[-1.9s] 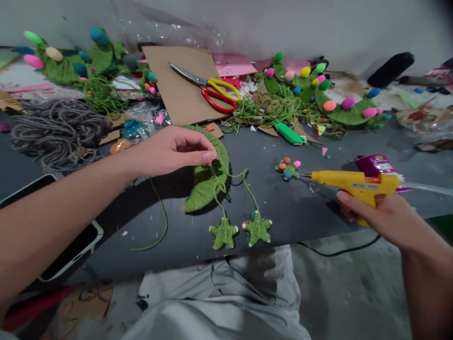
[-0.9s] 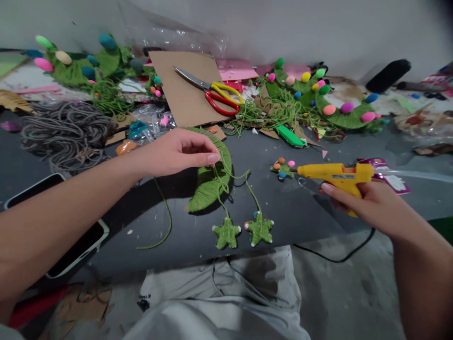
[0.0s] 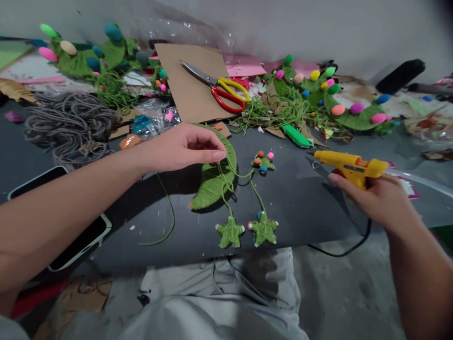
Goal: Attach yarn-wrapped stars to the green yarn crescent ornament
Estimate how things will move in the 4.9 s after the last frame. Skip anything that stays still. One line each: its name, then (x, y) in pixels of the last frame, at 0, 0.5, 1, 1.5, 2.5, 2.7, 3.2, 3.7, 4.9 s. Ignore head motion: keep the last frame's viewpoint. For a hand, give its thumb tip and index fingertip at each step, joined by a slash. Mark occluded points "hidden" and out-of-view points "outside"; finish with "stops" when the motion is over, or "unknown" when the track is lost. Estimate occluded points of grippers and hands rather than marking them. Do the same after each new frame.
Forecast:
yellow hot glue gun: (352, 168) (352, 165) (344, 163) (343, 163) (343, 169) stops
small dark teal pom-pom: hidden (220, 152) hidden hidden hidden hidden (221, 156) hidden (271, 164)
left hand: (226, 159)/(226, 158) (223, 149)/(230, 150) (224, 157)/(231, 151) (224, 159)/(230, 152) (224, 161)/(229, 154) (224, 160)/(229, 153) (226, 152)/(230, 151) (232, 164)/(235, 147) (227, 152)/(229, 155)
right hand: (328, 179)/(344, 187) (335, 186)/(346, 181) (348, 194)/(360, 183) (341, 180)/(346, 181) (332, 190)/(339, 178) (334, 191)/(341, 179) (358, 203)/(365, 199) (218, 172)/(217, 165) (277, 170)/(271, 165)

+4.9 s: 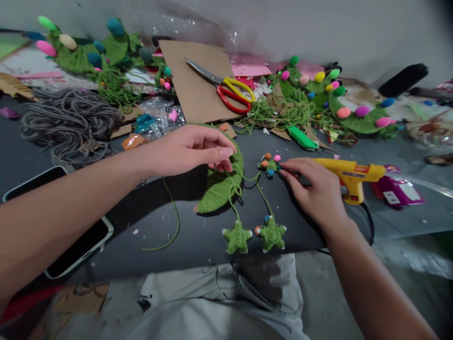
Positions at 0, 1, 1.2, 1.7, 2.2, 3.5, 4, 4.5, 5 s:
green yarn star with pom-poms: (270, 165) (270, 165) (270, 165) (270, 165) (270, 164) (283, 105) (206, 168) (199, 164) (191, 154)
small dark teal pom-pom: (279, 167) (280, 167) (280, 167) (280, 167) (280, 166) (301, 116) (219, 172) (210, 170) (198, 161)
left hand: (236, 154)/(237, 157) (235, 156)/(235, 158) (235, 156)/(235, 158) (233, 156)/(236, 158) (234, 158)/(236, 159) (208, 159)/(215, 134) (205, 190)/(213, 142) (201, 186)/(209, 147) (191, 178)/(203, 135)
right hand: (284, 173)/(278, 168) (299, 171)/(290, 159) (289, 174)/(281, 156) (270, 182)/(268, 141) (268, 177)/(268, 143) (273, 147)/(272, 60) (221, 188)/(194, 118) (211, 188)/(191, 118) (213, 204)/(199, 103)

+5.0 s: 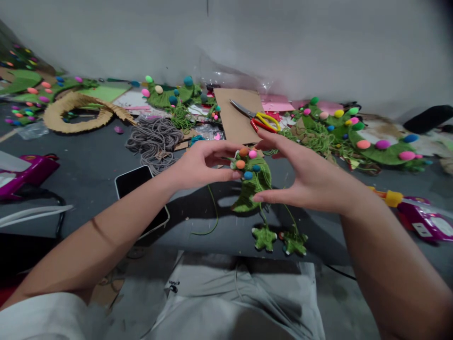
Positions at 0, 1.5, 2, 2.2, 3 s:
green yarn star with pom-poms: (248, 164) (234, 231) (240, 237) (241, 236) (243, 240)
left hand: (241, 181)/(250, 153) (228, 236)/(241, 222) (234, 239)/(233, 233) (235, 237)/(233, 231) (238, 243)/(234, 238)
right hand: (255, 200)/(253, 135) (311, 158)/(300, 171) (307, 161)/(295, 173) (304, 162)/(293, 174) (297, 165)/(290, 175)

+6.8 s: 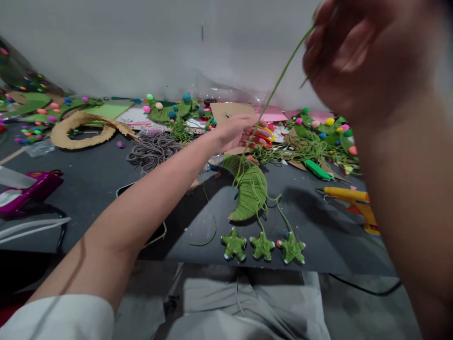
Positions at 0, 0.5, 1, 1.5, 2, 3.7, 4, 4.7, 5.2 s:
red and yellow scissors: (258, 131) (258, 131) (258, 131) (258, 131) (258, 131) (250, 128) (263, 131) (250, 144) (234, 158)
green yarn strand: (277, 83) (239, 131) (233, 157) (239, 160) (240, 167) (196, 142) (192, 139) (188, 135) (181, 125)
left hand: (263, 121)/(268, 130) (235, 143)/(237, 150) (236, 164)/(239, 165) (244, 176)/(244, 176) (245, 186)/(242, 191) (201, 128)/(199, 130) (195, 123)/(194, 126) (189, 121)/(189, 123) (179, 111)/(179, 111)
right hand: (320, 21)/(313, 31) (250, 153)/(254, 155) (230, 169)/(232, 164) (238, 151)/(240, 151) (248, 145)/(251, 152) (256, 141)/(259, 137) (266, 118)/(272, 111) unknown

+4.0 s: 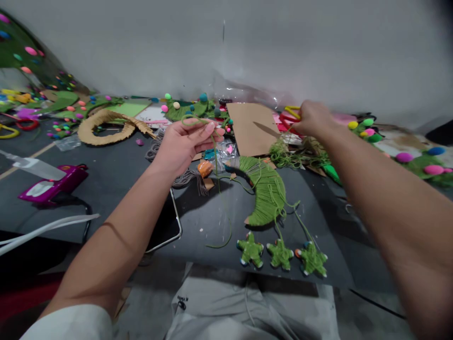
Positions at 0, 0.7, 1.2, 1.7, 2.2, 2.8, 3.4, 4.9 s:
red and yellow scissors: (281, 133) (267, 146) (253, 160) (264, 130) (268, 122) stops
green yarn strand: (214, 140) (209, 135) (203, 125) (195, 116) (215, 146) (219, 158) (221, 161) (264, 215)
left hand: (220, 124)/(217, 127) (211, 122)/(211, 123) (203, 112)/(202, 112) (199, 109)/(198, 109) (222, 137)/(221, 139) (227, 141)/(224, 142) (232, 147)/(229, 149) (263, 215)/(268, 211)

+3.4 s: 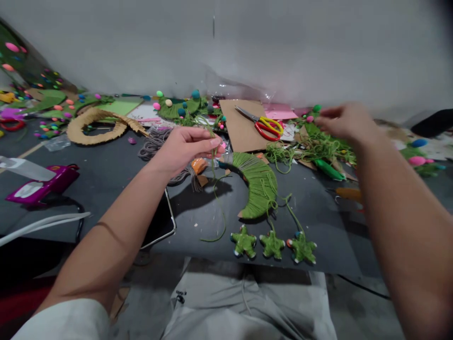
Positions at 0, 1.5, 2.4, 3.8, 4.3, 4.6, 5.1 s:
yellow hot glue gun: (350, 195) (350, 195) (350, 195) (350, 195) (330, 196) (313, 198) (270, 202)
green yarn strand: (213, 157) (255, 207) (255, 203) (248, 206) (245, 205) stops
left hand: (223, 143)/(221, 145) (254, 207)/(259, 203) (257, 197)/(253, 183) (254, 192)/(256, 192) (249, 189)/(252, 187) stops
right hand: (320, 115)/(318, 116) (263, 193)/(263, 186) (259, 190)/(257, 185) unknown

